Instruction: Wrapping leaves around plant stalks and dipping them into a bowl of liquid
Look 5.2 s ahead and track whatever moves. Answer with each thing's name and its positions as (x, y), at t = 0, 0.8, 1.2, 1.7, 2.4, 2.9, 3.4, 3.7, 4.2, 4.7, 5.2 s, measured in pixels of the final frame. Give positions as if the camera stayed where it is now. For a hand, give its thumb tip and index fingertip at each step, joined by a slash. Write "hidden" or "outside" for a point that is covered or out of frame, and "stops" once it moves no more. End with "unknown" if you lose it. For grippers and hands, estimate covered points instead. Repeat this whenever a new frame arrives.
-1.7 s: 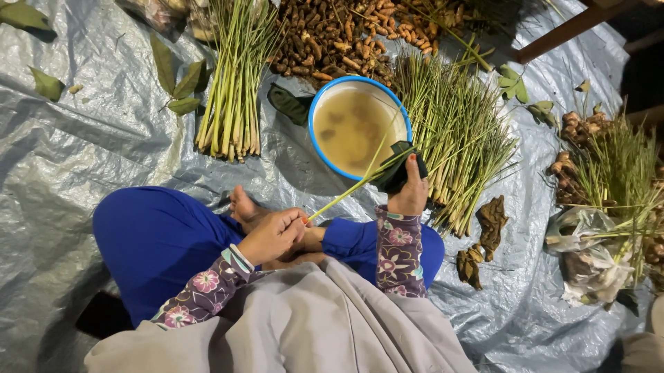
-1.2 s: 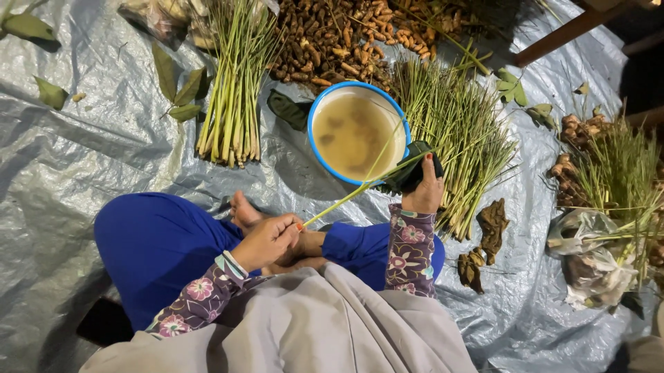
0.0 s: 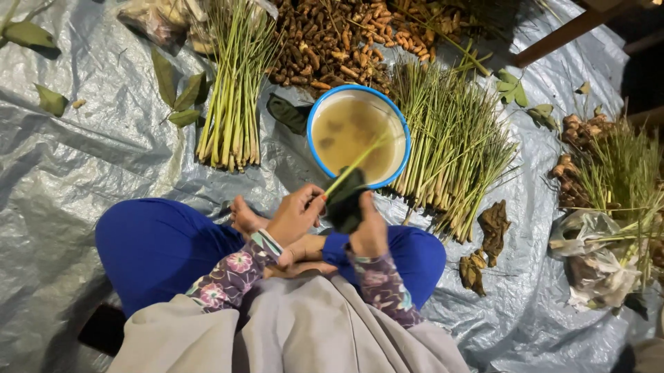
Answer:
dark green cloth: (345, 200) (378, 178) (390, 177) (402, 175) (406, 175) (435, 181) (409, 208) (405, 203) (399, 198) (399, 186) (464, 193)
lemongrass stalk: (342, 177) (348, 201) (344, 207) (346, 207) (339, 210) (288, 173) (201, 60) (217, 76) hidden hidden hidden
left hand: (323, 199)/(327, 197) (321, 219)/(322, 222) (314, 226)/(314, 226) (304, 231)/(304, 232) (295, 234)/(295, 235) (269, 201)/(273, 198) (200, 83)/(203, 71) (215, 89)/(214, 79) (221, 105)/(220, 97) (229, 109)/(211, 93) (306, 210)/(307, 195)
right hand: (361, 184)/(352, 192) (392, 172)/(387, 174) (406, 165)/(399, 165) (420, 163)/(413, 164) (430, 160)/(419, 161) (461, 173)/(451, 173) (426, 189)/(413, 194) (420, 185)/(406, 190) (412, 182)/(399, 187) (413, 173)/(397, 178) (484, 189)/(476, 181)

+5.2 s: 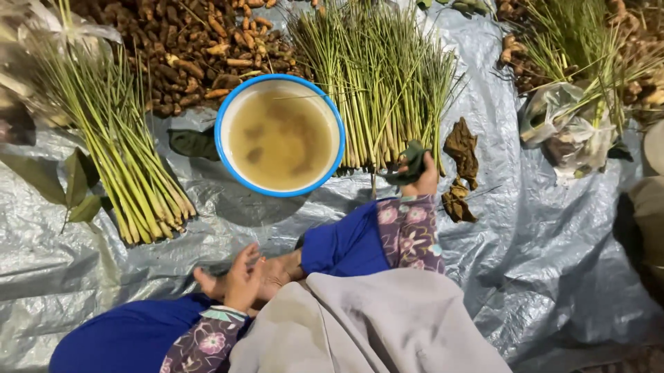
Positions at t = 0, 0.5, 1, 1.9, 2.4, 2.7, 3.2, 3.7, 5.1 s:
dark green cloth: (411, 164) (397, 143) (392, 148) (452, 183) (497, 228) (368, 231) (293, 270) (267, 253) (275, 242)
lemongrass stalk: hidden hidden hidden (423, 150) (452, 142) (281, 142) (207, 187) (226, 171) (269, 190)
left hand: (260, 261)/(255, 243) (254, 262)/(249, 246) (253, 267)/(248, 252) (280, 266)/(280, 251) (307, 273)/(312, 259) (311, 264)/(316, 247) (274, 253)/(270, 248) (261, 277)/(257, 268) (274, 289)/(274, 284)
right hand: (428, 153)/(418, 145) (392, 146)/(397, 151) (386, 159)/(398, 155) (442, 193)/(456, 193) (466, 217)/(497, 219) (344, 232)/(371, 225) (288, 278)/(297, 283) (269, 248)/(272, 238) (271, 228)/(265, 230)

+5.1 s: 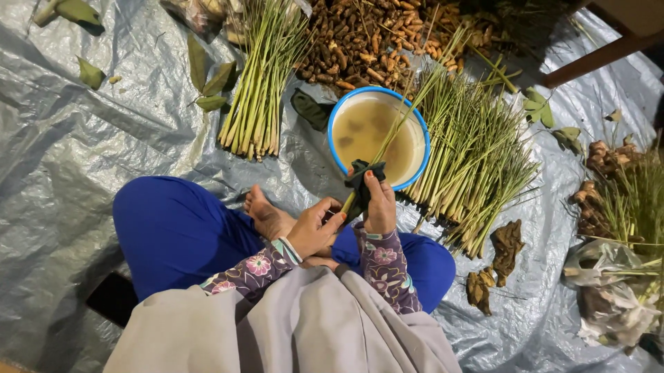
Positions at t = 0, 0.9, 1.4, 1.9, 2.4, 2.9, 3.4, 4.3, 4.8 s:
dark green cloth: (362, 182) (391, 173) (351, 194) (375, 185) (367, 184) (379, 176) (398, 161) (363, 184) (382, 175)
lemongrass stalk: (390, 138) (376, 104) (391, 133) (413, 137) (412, 129) (412, 141) (407, 149) (394, 139) (401, 148)
left hand: (344, 213)/(345, 210) (335, 200)/(336, 192) (340, 208)/(346, 209) (343, 218)/(353, 218) (353, 212)/(351, 208) (346, 220)/(350, 211) (342, 217)/(350, 210) (340, 211)/(349, 195) (339, 225)/(354, 208)
right hand: (367, 169)/(360, 169) (408, 167)/(397, 158) (352, 188)/(347, 183) (378, 172)/(375, 172) (368, 173)/(365, 174) (388, 166)/(385, 168) (413, 150)/(405, 156) (366, 178)/(359, 178) (388, 167)/(376, 169)

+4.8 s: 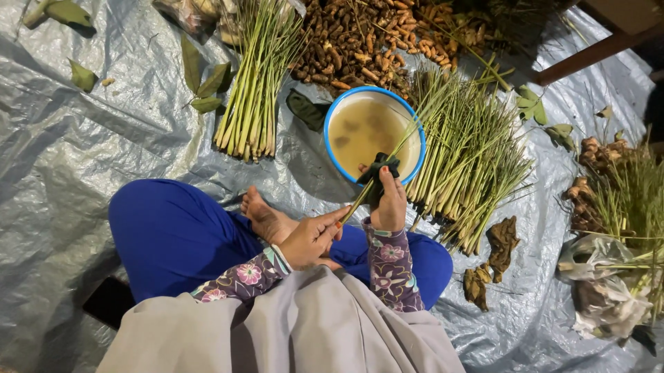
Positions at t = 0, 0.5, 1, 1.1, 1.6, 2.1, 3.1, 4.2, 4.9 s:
dark green cloth: (378, 175) (398, 169) (382, 175) (383, 174) (350, 179) (356, 176) (390, 165) (352, 186) (358, 181)
lemongrass stalk: (396, 148) (401, 162) (390, 162) (391, 161) (370, 155) (369, 153) (372, 182) (349, 172) (352, 183)
left hand: (336, 226)/(350, 208) (332, 236)/(348, 218) (350, 208)/(353, 198) (349, 206)/(352, 202) (340, 185)/(344, 195) (367, 216)/(348, 192) (341, 207)/(348, 208) (334, 187)/(339, 196) (342, 194)/(344, 206)
right hand: (384, 167)/(372, 169) (406, 160)/(396, 160) (389, 166)/(382, 163) (391, 165)/(384, 162) (359, 175)/(351, 175) (354, 166)/(347, 169) (395, 155)/(392, 155) (369, 180)/(363, 175) (356, 171)/(354, 172)

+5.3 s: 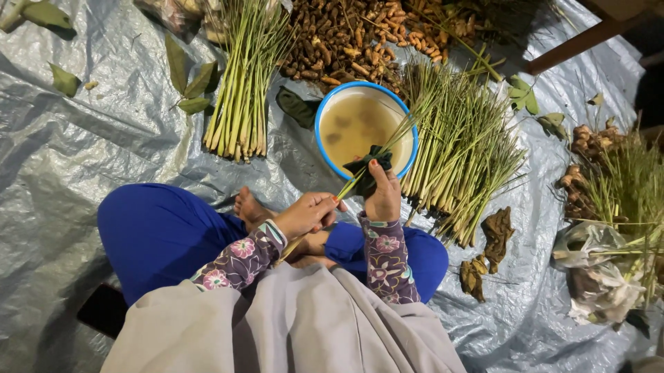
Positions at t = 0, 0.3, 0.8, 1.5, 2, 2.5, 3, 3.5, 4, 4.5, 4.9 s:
dark green cloth: (367, 169) (374, 165) (383, 163) (397, 157) (403, 156) (406, 156) (424, 161) (332, 184) (351, 181) (376, 171) (399, 161)
lemongrass stalk: (352, 183) (352, 186) (354, 190) (352, 199) (350, 199) (346, 197) (331, 192) (337, 170) (342, 189) (349, 192) (349, 194)
left hand: (336, 199)/(341, 209) (334, 202)/(339, 215) (334, 210)/(335, 226) (325, 222)/(319, 238) (317, 225)/(313, 240) (312, 223)/(308, 239) (309, 206)/(307, 223) (327, 194)/(332, 190) (330, 198)/(332, 210) (329, 210)/(335, 207) (324, 212)/(330, 211)
right hand: (374, 161)/(374, 159) (381, 158)/(382, 157) (389, 154)/(388, 152) (404, 146)/(404, 148) (410, 144)/(408, 143) (414, 144)/(413, 144) (448, 152)/(441, 149) (340, 179)/(331, 184) (357, 168)/(352, 166) (385, 158)/(381, 155) (409, 144)/(406, 142)

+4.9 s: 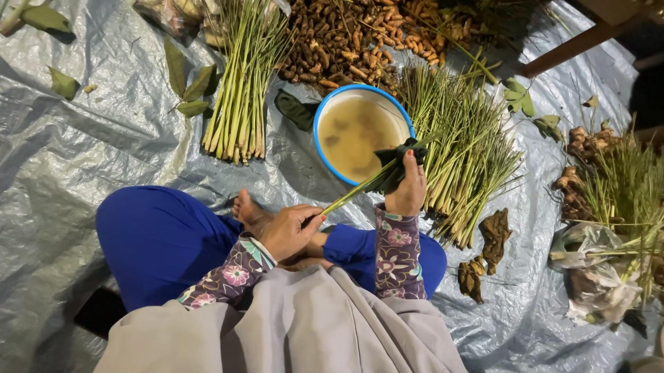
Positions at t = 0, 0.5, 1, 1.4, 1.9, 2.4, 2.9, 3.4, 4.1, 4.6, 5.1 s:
dark green cloth: (397, 164) (402, 167) (398, 167) (405, 158) (325, 183) (320, 198) (326, 200) (331, 204) (386, 177) (342, 177) (365, 172)
lemongrass stalk: (348, 197) (351, 199) (351, 203) (325, 173) (324, 150) (302, 142) (296, 157) (288, 179) (311, 160) (333, 175) (339, 193)
left hand: (323, 215)/(329, 214) (336, 220)/(334, 209) (346, 211)/(347, 212) (330, 179)/(330, 184) (329, 153)/(327, 160) (309, 136)/(309, 140) (288, 158)/(279, 123) (299, 187)/(296, 185) (299, 172)/(305, 171) (331, 185)/(333, 189) (332, 196)/(333, 205)
right hand: (407, 147)/(404, 145) (413, 157)/(408, 151) (409, 147)/(402, 149) (429, 152)/(418, 140) (326, 178)/(319, 187) (313, 187)/(312, 201) (321, 200)/(323, 212) (327, 208)/(331, 210) (391, 183)/(401, 169) (340, 172)/(336, 174) (377, 160)/(371, 161)

